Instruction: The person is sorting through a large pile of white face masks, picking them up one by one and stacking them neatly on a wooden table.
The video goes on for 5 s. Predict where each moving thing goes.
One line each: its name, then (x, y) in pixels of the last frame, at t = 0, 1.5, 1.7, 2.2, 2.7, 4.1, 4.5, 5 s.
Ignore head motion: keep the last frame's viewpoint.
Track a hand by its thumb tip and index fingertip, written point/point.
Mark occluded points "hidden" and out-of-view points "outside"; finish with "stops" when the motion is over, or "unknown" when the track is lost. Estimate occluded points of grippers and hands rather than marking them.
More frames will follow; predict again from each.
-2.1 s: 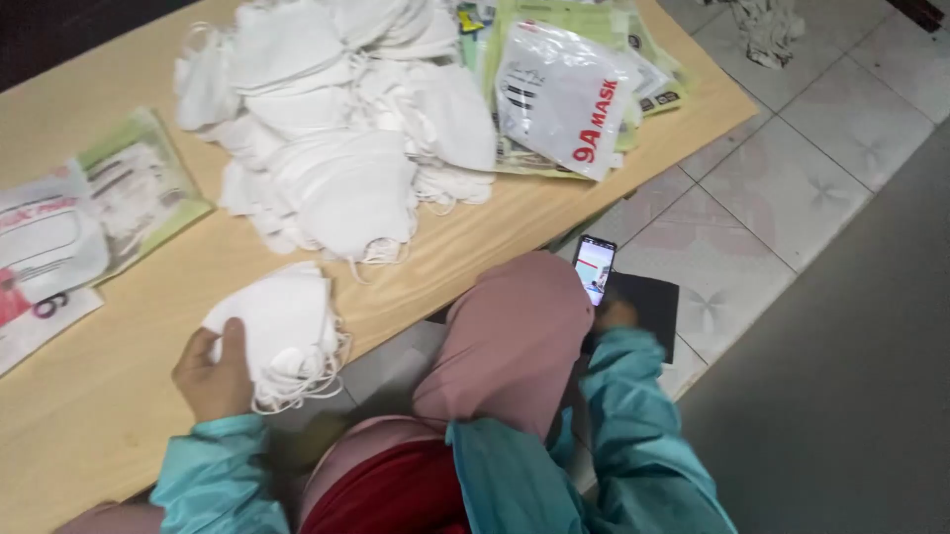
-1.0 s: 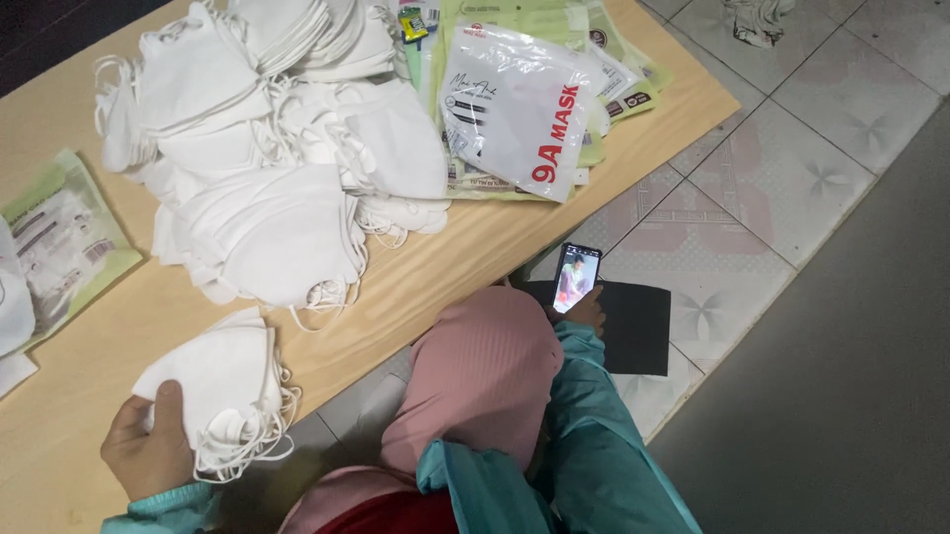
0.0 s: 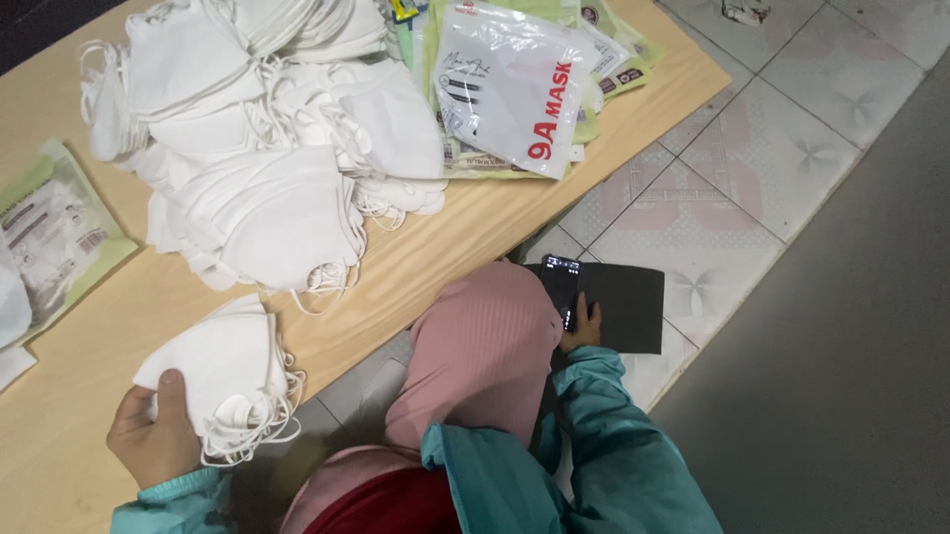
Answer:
thick stack of white masks: (221, 375) (227, 374) (228, 373) (232, 372) (239, 379) (229, 369) (260, 369) (259, 351)
white face mask: hidden hidden hidden hidden hidden (174, 276) (230, 361) (254, 345)
left hand: (168, 379)/(169, 387) (175, 380)/(173, 382) (175, 378)/(175, 383) (180, 385)/(122, 361) (184, 381)/(171, 369) (169, 378)/(167, 366) (165, 368)/(206, 351) (194, 358)/(192, 349)
right hand: (551, 322)/(581, 292) (564, 308)/(589, 303) (565, 345)/(590, 299) (613, 281)/(645, 250) (365, 258)/(333, 228) (205, 250)/(209, 245) (235, 321)/(236, 307) (317, 236)/(300, 205)

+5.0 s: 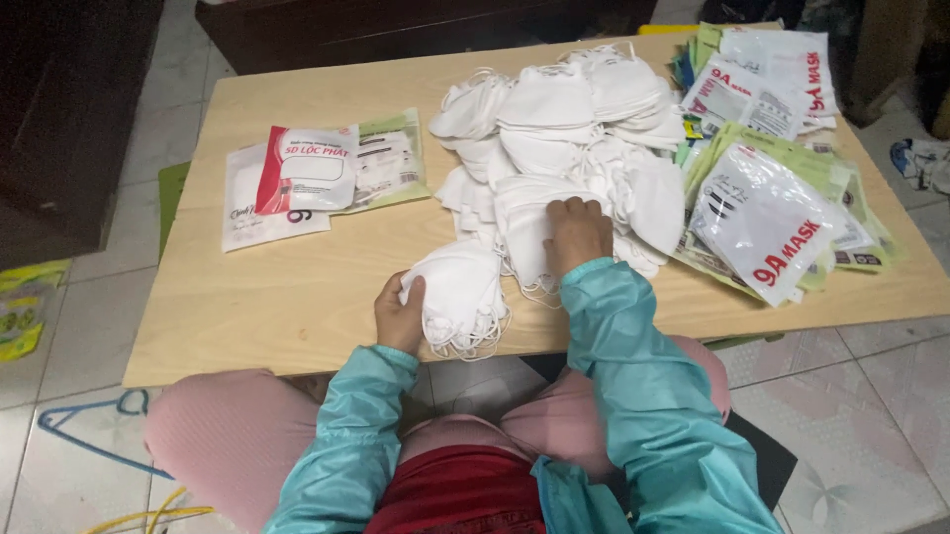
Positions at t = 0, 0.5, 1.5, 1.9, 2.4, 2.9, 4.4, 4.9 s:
white face mask: (531, 237) (514, 237) (445, 298) hidden hidden hidden hidden hidden
white face mask: hidden hidden hidden hidden hidden (531, 243) (537, 240) (475, 296)
left hand: (418, 278)/(419, 271) (409, 277)/(395, 265) (416, 296)/(423, 278) (434, 297)/(434, 269) (440, 293)/(447, 274) (438, 293)/(448, 276) (431, 293)/(439, 275) (441, 283)/(441, 278)
right hand: (551, 240)/(551, 214) (533, 214)/(537, 205) (538, 228)/(538, 223) (550, 238)/(544, 214) (555, 228)/(559, 217) (557, 228)/(561, 222) (560, 226)/(564, 219) (488, 278)/(485, 266)

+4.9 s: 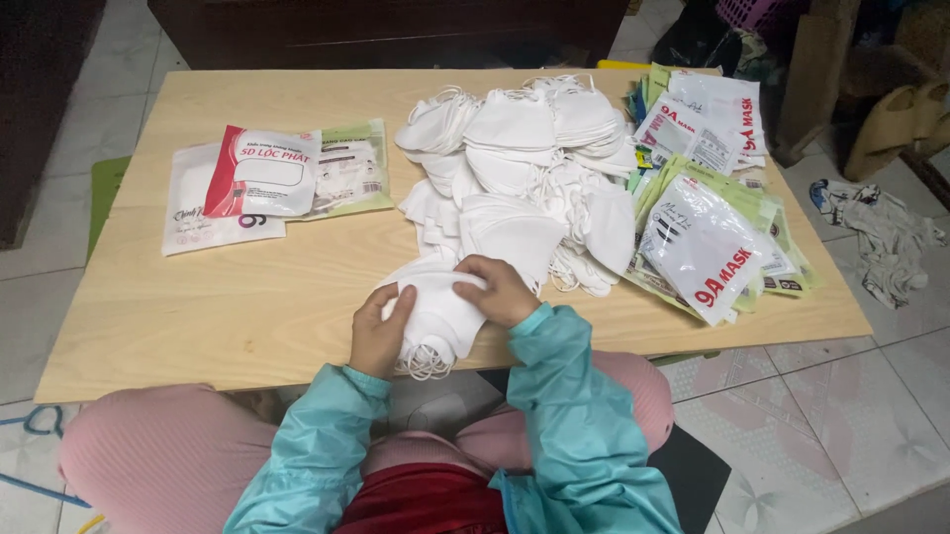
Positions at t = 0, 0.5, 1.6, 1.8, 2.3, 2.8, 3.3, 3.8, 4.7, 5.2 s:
thick stack of white masks: (432, 317) (428, 313) (419, 312) (410, 314) stops
white face mask: hidden (507, 248) (509, 262) (486, 292) (421, 310) hidden hidden hidden hidden hidden
white face mask: hidden hidden hidden hidden hidden (486, 249) (488, 249) (481, 261) (422, 314) hidden
left hand: (411, 292)/(410, 288) (399, 294)/(389, 267) (388, 294)/(396, 279) (385, 284)/(397, 278) (391, 294)/(392, 280) (388, 298)/(396, 283) (388, 300)/(397, 284) (382, 301)/(389, 285) (388, 296)/(386, 282) (380, 297)/(388, 283)
right hand: (458, 289)/(455, 277) (534, 245)/(541, 225) (531, 240)/(527, 231) (507, 263)/(502, 250) (503, 255)/(501, 234) (504, 255)/(507, 232) (506, 254)/(505, 246) (490, 254)/(496, 227) (492, 267)/(506, 237) (512, 226)/(513, 215)

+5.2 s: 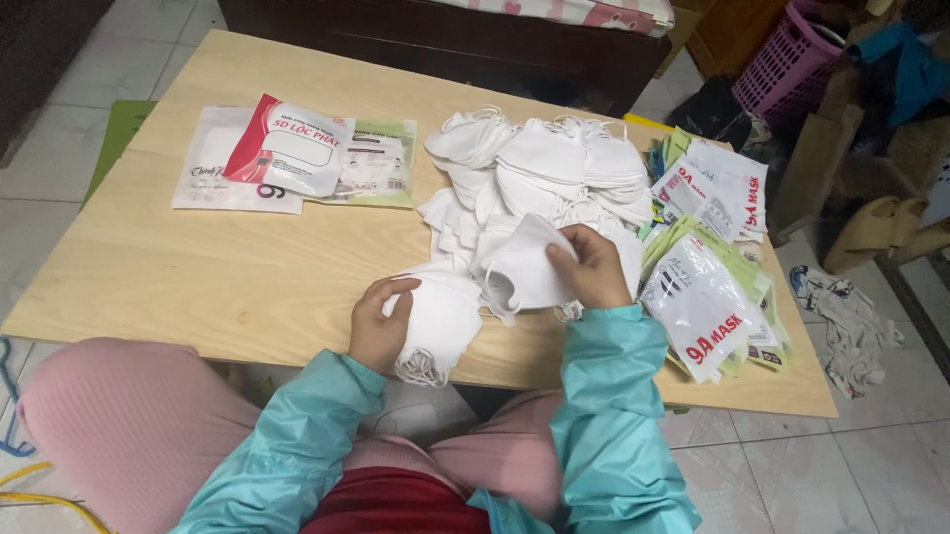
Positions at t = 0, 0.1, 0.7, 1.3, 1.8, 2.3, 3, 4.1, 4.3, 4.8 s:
thick stack of white masks: (435, 322) (435, 322) (443, 323) (439, 325) (428, 332) (434, 335) (432, 351) stops
small stack of white masks: hidden hidden hidden hidden hidden hidden hidden (428, 275) (433, 280) (443, 291)
white face mask: (527, 266) (520, 275) (447, 316) hidden hidden hidden hidden hidden hidden hidden
white face mask: hidden hidden (504, 263) (512, 264) (489, 292) (455, 311) (481, 290) hidden hidden hidden
white face mask: hidden hidden hidden hidden hidden hidden hidden (500, 274) (512, 239) (448, 294)
left hand: (408, 292)/(419, 280) (409, 289)/(418, 279) (420, 294)/(422, 286) (410, 296)/(420, 280) (405, 282)/(419, 282) (413, 282)/(423, 288) (414, 260)/(427, 283) (388, 247)/(390, 247) (399, 261)/(400, 261) (407, 264)/(412, 247)
right hand: (548, 250)/(550, 240) (540, 258)/(541, 245) (514, 269)/(520, 252) (547, 258)/(550, 254) (525, 264)/(524, 252) (485, 288)/(492, 272) (520, 264)/(524, 255) (504, 278)/(509, 272) (542, 240)/(544, 234) (471, 274)/(474, 265)

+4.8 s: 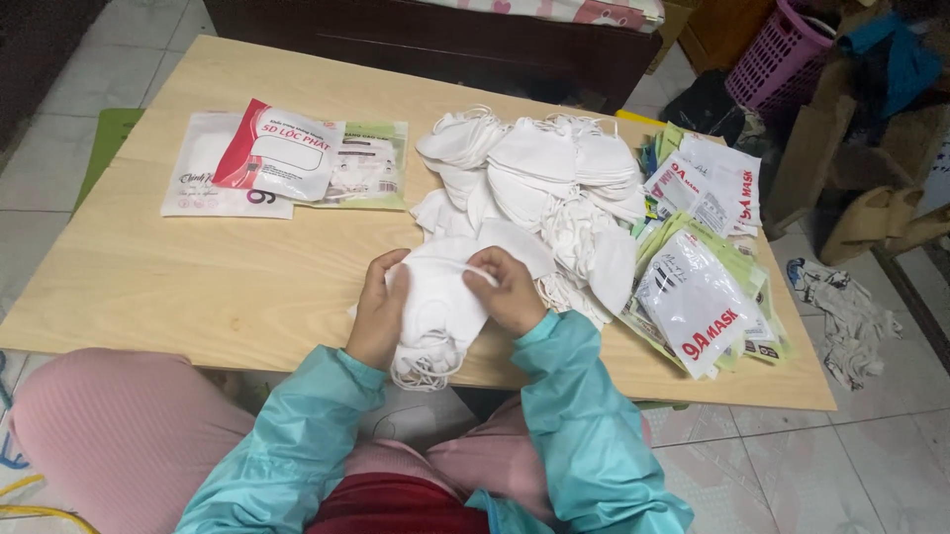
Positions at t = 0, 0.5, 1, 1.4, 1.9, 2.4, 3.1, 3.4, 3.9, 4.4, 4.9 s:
thick stack of white masks: (427, 356) (427, 356) (427, 356) (427, 356) (425, 338) (544, 264) (524, 280) (510, 274) (523, 262) (525, 248) (523, 254)
small stack of white masks: (436, 294) (440, 302) (434, 304) (431, 299) (372, 260) (392, 276) (422, 284) (422, 275) (424, 275) (424, 288) (423, 295)
white face mask: hidden (501, 272) (506, 248) (431, 296) hidden hidden hidden hidden hidden hidden hidden
left hand: (399, 267)/(404, 251) (415, 290)/(428, 276) (404, 277)/(416, 269) (412, 274)/(413, 275) (337, 249)/(334, 242) (362, 260)/(356, 252) (399, 275)/(410, 259) (398, 265)/(409, 249) (395, 268)/(404, 253) (400, 276)/(409, 262) (400, 283)/(414, 270)
right hand: (464, 276)/(467, 267) (521, 265)/(535, 243) (543, 233)/(549, 228) (462, 265)/(463, 259) (416, 340)/(441, 271) (550, 268)/(579, 233) (519, 283)/(553, 251) (505, 289)/(562, 253) (478, 292)/(530, 257) (486, 276)/(533, 239) (501, 270)/(541, 252)

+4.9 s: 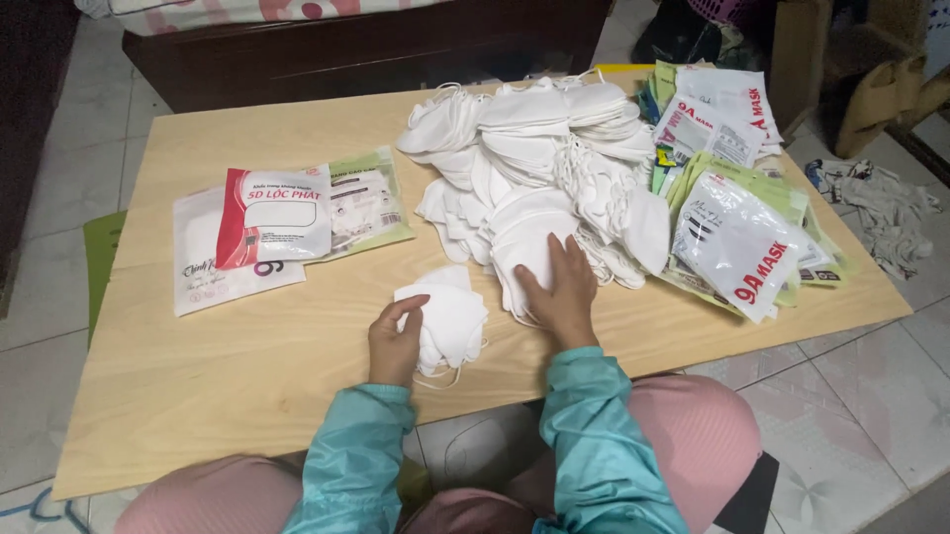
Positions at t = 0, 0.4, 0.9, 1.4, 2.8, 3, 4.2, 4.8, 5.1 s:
thick stack of white masks: (533, 246) (547, 226) stops
white face mask: hidden (524, 280) (484, 298) (449, 321) hidden hidden hidden hidden hidden
white face mask: hidden hidden hidden hidden (530, 268) (529, 268) (452, 319) hidden hidden
white face mask: hidden hidden hidden hidden hidden hidden (539, 245) (523, 259) (541, 242)
left hand: (417, 312)/(427, 295) (419, 314)/(428, 299) (411, 299)/(428, 298) (424, 310)/(420, 295) (424, 312)/(404, 282) (425, 314)/(433, 297) (423, 311)/(422, 307) (427, 314)/(433, 299) (424, 310)/(431, 300)
right hand: (515, 268)/(550, 237) (551, 265)/(559, 255) (517, 269)/(519, 261) (540, 271)/(563, 245) (545, 270)/(572, 242) (542, 270)/(568, 245) (507, 278)/(507, 267) (552, 267)/(558, 262) (569, 254)/(577, 254)

